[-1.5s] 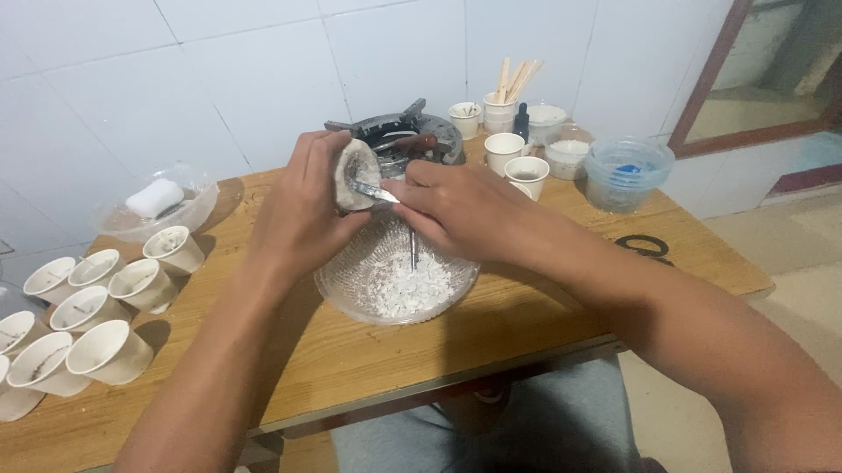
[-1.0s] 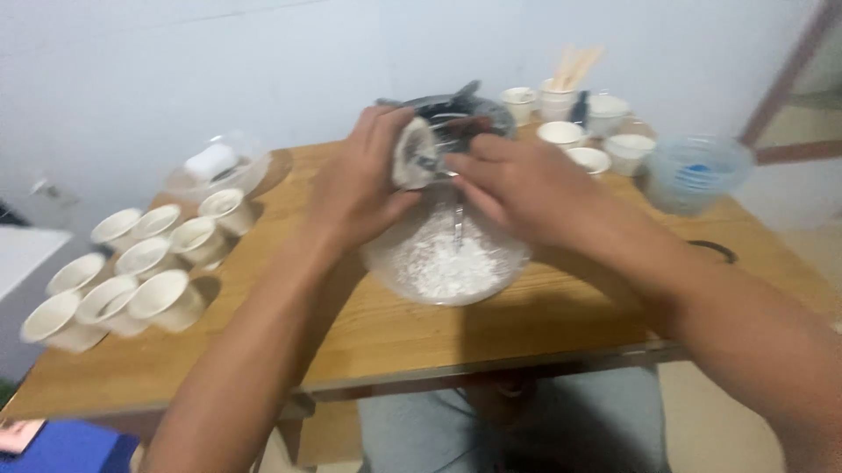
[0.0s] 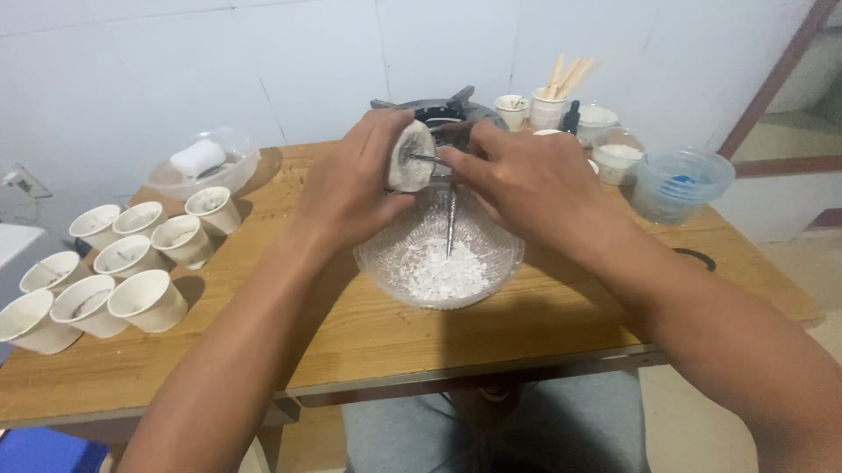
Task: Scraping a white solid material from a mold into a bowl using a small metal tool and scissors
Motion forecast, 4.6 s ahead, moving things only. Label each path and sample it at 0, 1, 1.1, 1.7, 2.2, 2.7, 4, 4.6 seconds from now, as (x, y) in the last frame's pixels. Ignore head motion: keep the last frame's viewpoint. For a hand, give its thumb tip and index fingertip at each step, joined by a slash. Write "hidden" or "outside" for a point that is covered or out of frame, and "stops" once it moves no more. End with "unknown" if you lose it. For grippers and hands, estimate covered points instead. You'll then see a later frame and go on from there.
round white wax block: (412, 158) (404, 156) (406, 155) (388, 224) (392, 235) (448, 212) (445, 166) (472, 195)
metal scalpel: (429, 159) (428, 160) (430, 165) (455, 137) (518, 182) (548, 243) (536, 233) (533, 238)
left hand: (408, 193)/(410, 122) (409, 201)/(408, 114) (410, 198)/(410, 115) (436, 251)/(368, 186) (440, 256)/(376, 201) (473, 258)/(454, 163) (461, 187)/(455, 118) (446, 212)/(459, 179)
right hand: (461, 177)/(448, 151) (462, 169)/(448, 163) (465, 174)/(447, 176) (461, 178)/(437, 148) (538, 207)/(508, 171) (549, 263)/(536, 218) (539, 254)/(528, 207) (537, 258)/(523, 213)

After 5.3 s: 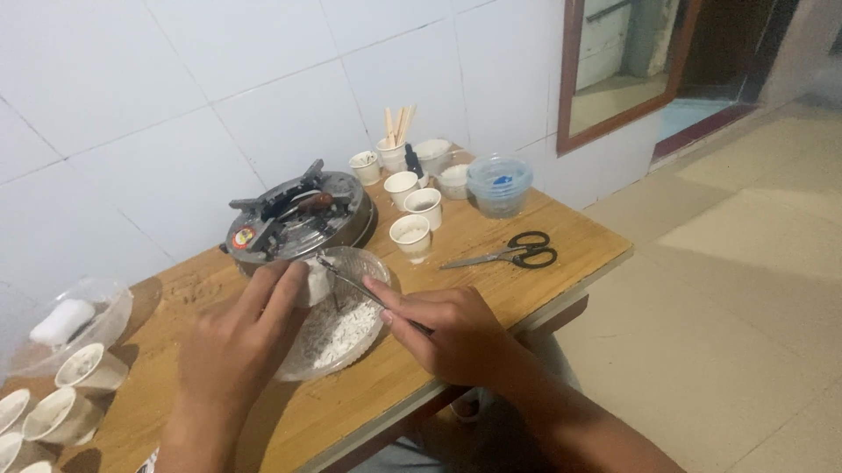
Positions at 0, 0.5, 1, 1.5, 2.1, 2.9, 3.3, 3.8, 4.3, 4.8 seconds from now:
round white wax block: (313, 282) (311, 286) (309, 287) (311, 286) (309, 287) (304, 291) (292, 289) (264, 282) (274, 282) (279, 286)
metal scalpel: (372, 296) (367, 297) (370, 302) (368, 294) (369, 292) (367, 290) (367, 291) (386, 256) (418, 275) (445, 270)
left hand: (292, 283)/(298, 270) (291, 289)/(294, 274) (291, 290)/(292, 276) (294, 291)/(292, 277) (299, 296)/(290, 278) (290, 299)/(287, 278) (275, 291)/(266, 274) (262, 306)/(249, 273) (265, 308)/(259, 275) (279, 304)/(271, 281)
right hand: (389, 315)/(366, 279) (387, 319)/(357, 279) (384, 320)/(358, 281) (385, 318)/(359, 275) (385, 318)/(362, 275) (386, 318)/(363, 279) (385, 320)/(361, 285) (402, 281)/(380, 258) (429, 263)/(432, 295) (457, 258)/(462, 294)

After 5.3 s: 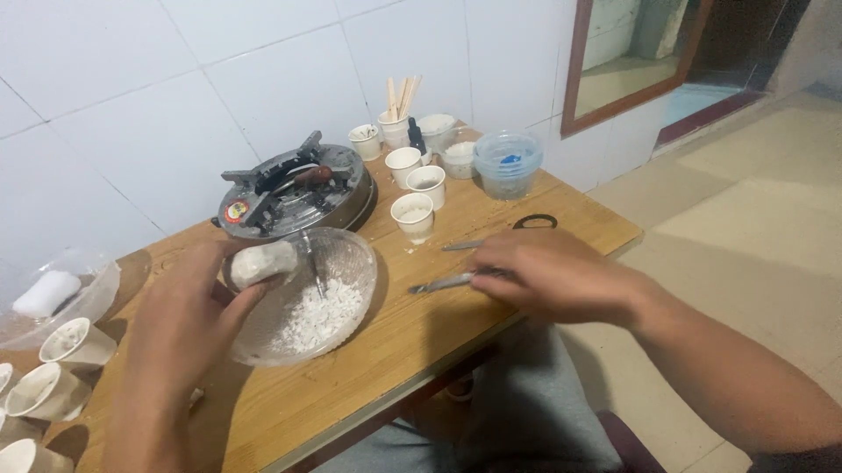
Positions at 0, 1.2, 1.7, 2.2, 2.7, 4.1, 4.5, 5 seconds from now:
round white wax block: (263, 264) (261, 264) (266, 264) (263, 258) (238, 250) (252, 269) (232, 267) (172, 247)
metal scalpel: (460, 280) (455, 308) stops
clear textured bowl of white shavings: (305, 297) (305, 297) (305, 297) (305, 297) (305, 297) (295, 308) (284, 301) (241, 282)
metal tweezers: (314, 264) (314, 264) (314, 264) (314, 264) (314, 264) (309, 275) (297, 272) (259, 250)
white paper cup: (413, 217) (413, 217) (413, 217) (413, 217) (413, 217) (413, 217) (407, 213) (450, 215)
left hand: (267, 284)/(249, 268) (268, 285)/(248, 257) (282, 277)/(258, 262) (272, 274)/(246, 243) (255, 270)/(223, 248) (261, 282)/(250, 272) (243, 280)/(224, 270) (194, 255)/(154, 250)
right hand: (474, 284)/(483, 292) (413, 248)/(436, 257) (413, 253)/(435, 248) (379, 222)/(409, 212) (308, 255)/(317, 270) (408, 206)/(409, 184) (402, 230)/(411, 198) (440, 224)/(438, 186)

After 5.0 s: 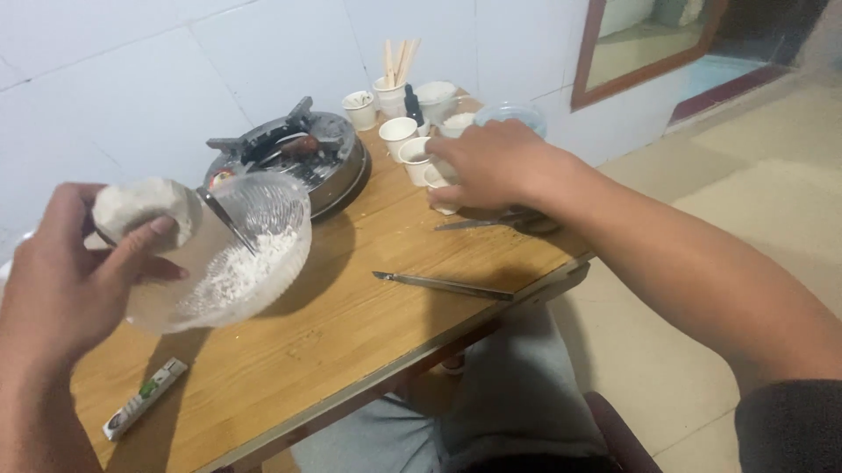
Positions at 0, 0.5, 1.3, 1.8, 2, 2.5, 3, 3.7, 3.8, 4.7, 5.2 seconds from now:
round white wax block: (145, 214) (27, 173) (15, 180) (18, 177) (22, 181) (6, 178) (17, 177) (120, 191) (135, 197) (221, 227) (262, 211)
clear textured bowl of white shavings: (221, 252) (129, 227) (114, 243) (116, 236) (123, 238) (112, 239) (120, 238) (203, 241) (213, 244) (280, 267) (312, 259)
metal tweezers: (228, 221) (139, 191) (118, 209) (121, 207) (126, 210) (117, 208) (128, 207) (204, 215) (215, 218) (279, 241) (318, 226)
white and green lighter: (145, 398) (145, 398) (145, 398) (145, 398) (145, 398) (117, 409) (115, 416) stops
left hand: (168, 223)/(126, 216) (51, 180)/outside (35, 198)/outside (41, 189)/outside (44, 194)/outside (31, 187)/outside (38, 191)/outside (138, 202)/(109, 204) (155, 209)/(124, 209) (238, 243)/(208, 216) (268, 221)/(243, 198)
right hand: (430, 198)/(431, 157) (353, 247)/(358, 223) (269, 324)/(268, 277) (231, 384)/(222, 326) (250, 365)/(249, 308) (134, 432)/(138, 372) (221, 381)/(210, 314) (360, 234)/(372, 238) (363, 228)/(363, 239) (365, 241)/(366, 240) (303, 208)/(323, 214)

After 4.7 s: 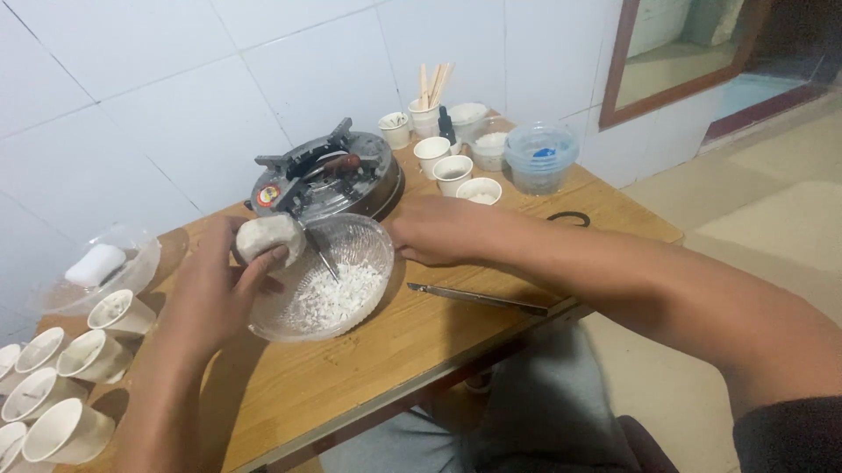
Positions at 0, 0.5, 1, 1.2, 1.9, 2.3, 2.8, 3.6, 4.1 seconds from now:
round white wax block: (270, 239) (305, 225) (254, 175) (255, 193) (223, 193) (215, 196) (216, 196) (224, 216) (282, 246)
clear textured bowl of white shavings: (321, 277) (349, 270) stops
metal tweezers: (320, 254) (355, 240) stops
left hand: (285, 254)/(258, 229) (311, 234)/(289, 212) (276, 194)/(237, 164) (281, 213)/(242, 180) (250, 202)/(213, 183) (240, 198)/(205, 182) (242, 197)/(206, 182) (253, 221)/(232, 203) (304, 252)/(292, 219)
right hand: (398, 255)/(398, 254) (345, 223)/(361, 229) (370, 246)/(373, 240) (370, 238)/(363, 240) (347, 249)/(355, 246) (357, 232)/(334, 243) (357, 251)/(356, 252) (351, 254)/(368, 251) (359, 243)/(357, 250)

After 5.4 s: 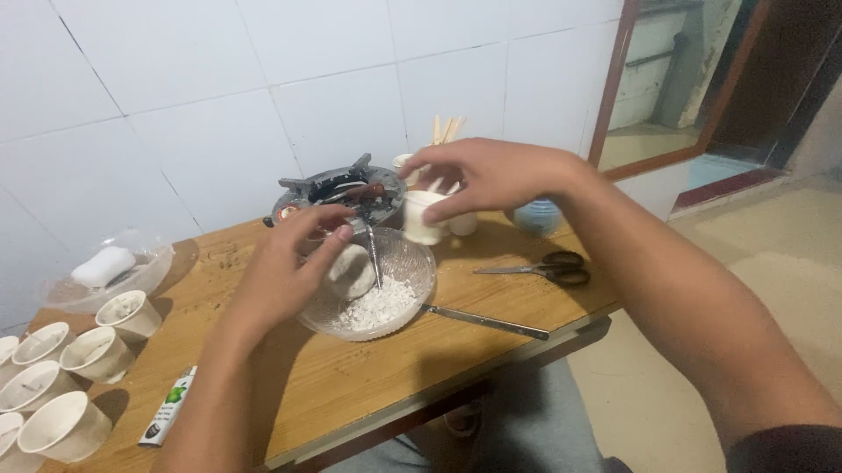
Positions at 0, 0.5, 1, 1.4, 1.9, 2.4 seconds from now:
metal scalpel: (487, 322) (487, 322) (487, 322) (485, 321) (524, 262) (421, 200)
white paper cup: (424, 217) (374, 245) (351, 236) (341, 225) (339, 227) (322, 219)
left hand: (352, 235)/(354, 214) (368, 269)/(357, 191) (357, 262)/(348, 189) (356, 255)/(332, 185) (355, 255)/(331, 199) (343, 236)/(308, 194)
right hand: (419, 220)/(400, 175) (369, 242)/(368, 200) (426, 220)/(462, 227) (486, 341)/(522, 325) (550, 272)/(566, 286) (430, 212)/(433, 206)

